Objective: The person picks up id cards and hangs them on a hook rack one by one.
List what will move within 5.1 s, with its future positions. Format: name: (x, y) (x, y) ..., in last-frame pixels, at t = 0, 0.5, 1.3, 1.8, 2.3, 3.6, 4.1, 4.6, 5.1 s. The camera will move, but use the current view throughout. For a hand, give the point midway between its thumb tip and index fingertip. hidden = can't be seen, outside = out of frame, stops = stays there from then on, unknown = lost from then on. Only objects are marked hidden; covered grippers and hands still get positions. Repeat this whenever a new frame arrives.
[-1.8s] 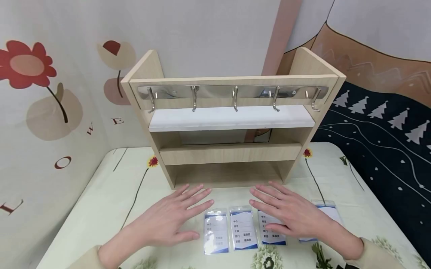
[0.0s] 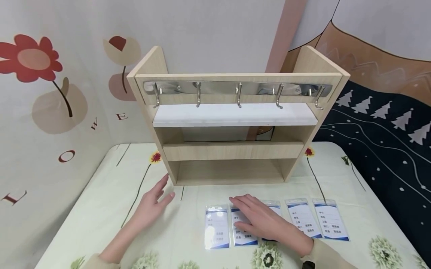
blue and white ID card in clear sleeve: (217, 227) (217, 227) (217, 227) (217, 227) (217, 227) (217, 228) (217, 227) (217, 209) (218, 196)
left hand: (165, 184) (167, 174) (169, 173) (169, 175) stops
right hand: (226, 212) (215, 214) (214, 213) (214, 213) (214, 214) (213, 215) (212, 212) (212, 195) (215, 184)

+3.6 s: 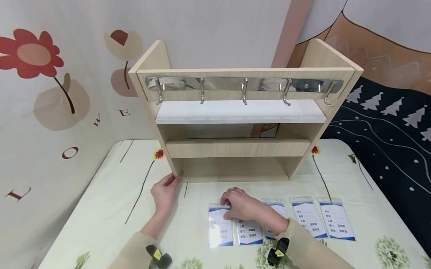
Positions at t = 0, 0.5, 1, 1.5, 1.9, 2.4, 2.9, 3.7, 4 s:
blue and white ID card in clear sleeve: (221, 226) (221, 225) (221, 208) (222, 195) (222, 188) (221, 181) (217, 171) (213, 156) (207, 148)
right hand: (217, 213) (216, 210) (216, 193) (218, 182) (220, 177) (219, 171) (217, 162) (211, 145) (205, 137)

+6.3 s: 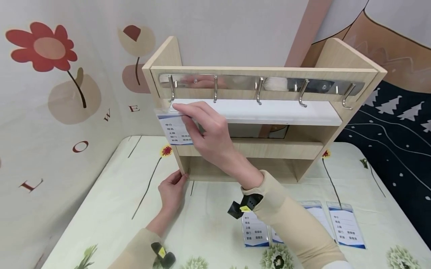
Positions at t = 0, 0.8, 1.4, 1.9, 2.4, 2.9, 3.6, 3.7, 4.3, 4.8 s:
blue and white ID card in clear sleeve: (176, 127) (171, 123) (171, 125) (170, 129) (168, 131) (166, 131) (172, 128) (173, 126) (173, 120) (174, 120)
right hand: (172, 111) (168, 104) (168, 102) (168, 103) (168, 104) (167, 103) (170, 102) (171, 101) (176, 102) (197, 115)

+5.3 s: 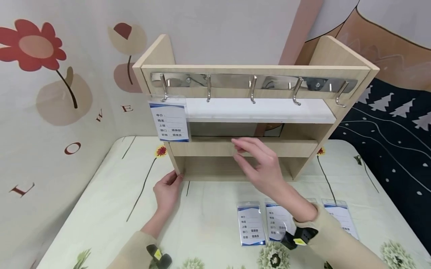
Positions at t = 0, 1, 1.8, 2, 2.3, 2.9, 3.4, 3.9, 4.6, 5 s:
blue and white ID card in clear sleeve: (251, 223) (251, 223) (251, 223) (251, 223) (251, 223) (251, 223) (253, 224) (253, 224) (251, 224) (251, 213)
right hand: (227, 149) (250, 193) (246, 203) (246, 204) (246, 206) (247, 207) (247, 212) (248, 209) (245, 205) (246, 194)

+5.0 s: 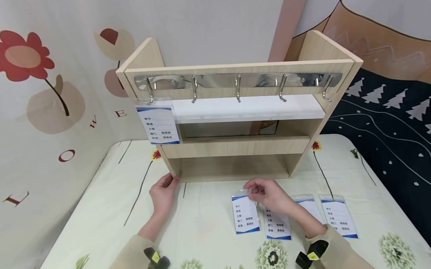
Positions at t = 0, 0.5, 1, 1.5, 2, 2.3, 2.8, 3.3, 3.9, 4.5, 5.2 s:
blue and white ID card in clear sleeve: (245, 212) (240, 197) (233, 182) (228, 166) (221, 152) (215, 147) (205, 140) (194, 132) (194, 123) (194, 123) (194, 127)
right hand: (241, 194) (239, 181) (234, 167) (229, 152) (222, 136) (216, 131) (206, 124) (196, 116) (195, 107) (194, 103) (194, 103)

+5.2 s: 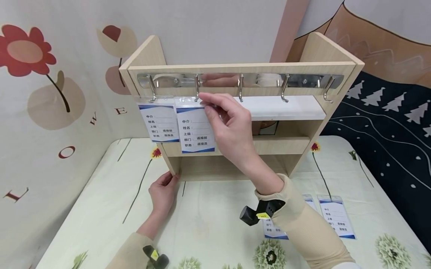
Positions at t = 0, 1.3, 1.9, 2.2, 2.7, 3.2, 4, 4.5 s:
blue and white ID card in clear sleeve: (195, 126) (201, 120) stops
right hand: (196, 102) (204, 101) (220, 116) (224, 138) (245, 174) (260, 186) (268, 200) (270, 202)

